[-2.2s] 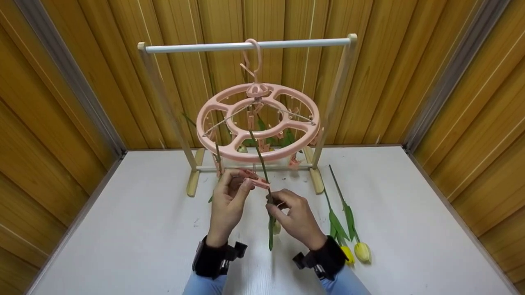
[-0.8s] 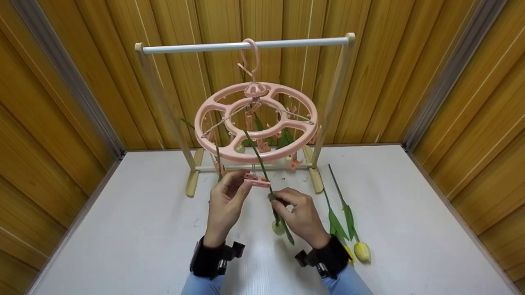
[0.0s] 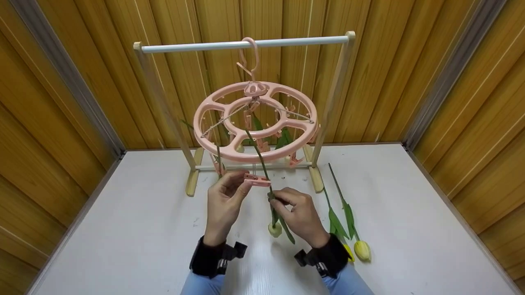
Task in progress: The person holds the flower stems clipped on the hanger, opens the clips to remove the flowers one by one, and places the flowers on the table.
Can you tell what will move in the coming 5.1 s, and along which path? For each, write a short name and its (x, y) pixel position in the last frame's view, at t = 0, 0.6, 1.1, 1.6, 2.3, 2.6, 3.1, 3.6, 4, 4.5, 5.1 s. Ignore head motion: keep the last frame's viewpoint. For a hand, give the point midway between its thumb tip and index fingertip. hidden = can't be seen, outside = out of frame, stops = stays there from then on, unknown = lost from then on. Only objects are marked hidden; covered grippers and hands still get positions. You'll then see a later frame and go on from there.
white tulip: (272, 197) (272, 197) (272, 197) (273, 196) (275, 195) (279, 193) (289, 189) (301, 185) (313, 182) (327, 182) (331, 187)
left hand: (255, 180) (257, 181) (257, 182) (255, 182) (254, 181) (251, 180) (247, 176) (239, 171) (235, 170) (233, 170) (238, 174)
right hand: (274, 201) (273, 201) (273, 200) (275, 200) (276, 200) (280, 198) (291, 194) (304, 189) (314, 186) (330, 186) (335, 190)

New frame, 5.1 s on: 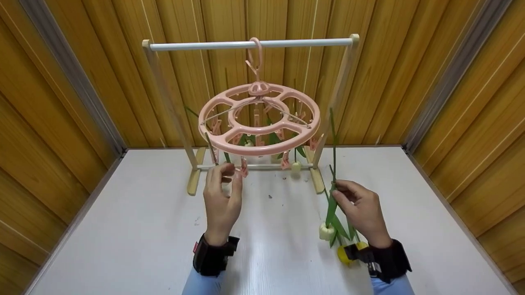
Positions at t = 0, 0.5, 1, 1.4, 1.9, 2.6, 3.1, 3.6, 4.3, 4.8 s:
white tulip: (334, 187) (338, 189) (337, 192) (333, 197) (328, 204) (322, 209) (319, 213) (318, 216) (318, 217) (320, 224)
left hand: (242, 172) (252, 178) (257, 181) (262, 185) (263, 188) (263, 188) (262, 188) (263, 189) (262, 188) (254, 184)
right hand: (338, 191) (342, 190) (341, 193) (337, 196) (334, 205) (328, 216) (323, 221) (321, 223) (320, 221) (326, 216)

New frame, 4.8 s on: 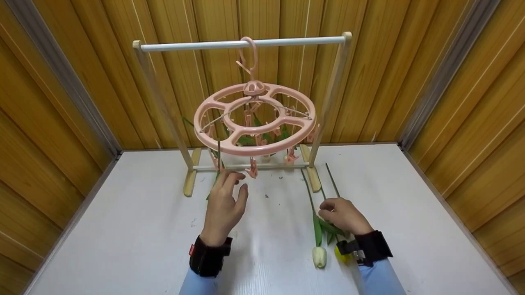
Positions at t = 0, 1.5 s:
left hand: (250, 185) (217, 166)
right hand: (323, 214) (292, 209)

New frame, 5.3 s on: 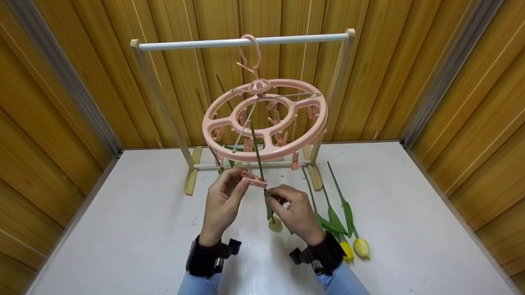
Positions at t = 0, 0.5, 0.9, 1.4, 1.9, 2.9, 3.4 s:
white tulip: (266, 194) (266, 194) (266, 194) (267, 193) (267, 193) (272, 192) (280, 191)
left hand: (254, 178) (252, 179) (253, 180) (253, 179) (251, 179) (248, 177) (243, 175)
right hand: (270, 199) (269, 199) (270, 199) (271, 199) (271, 199) (276, 197) (284, 198)

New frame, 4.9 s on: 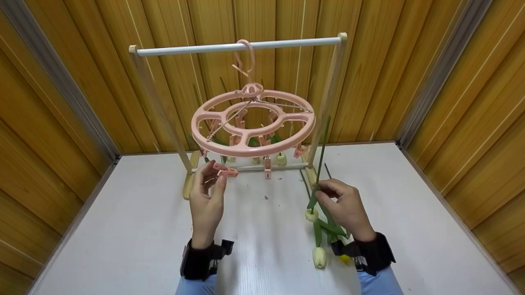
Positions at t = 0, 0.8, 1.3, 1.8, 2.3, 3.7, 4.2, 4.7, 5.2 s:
white tulip: (316, 186) (318, 186) (317, 188) (314, 193) (307, 201) (293, 216) (293, 219) stops
left hand: (223, 170) (231, 174) (236, 178) (240, 180) (241, 182) (243, 185) (244, 186) unknown
right hand: (319, 192) (322, 192) (322, 193) (318, 197) (311, 204) (301, 220) (302, 223) stops

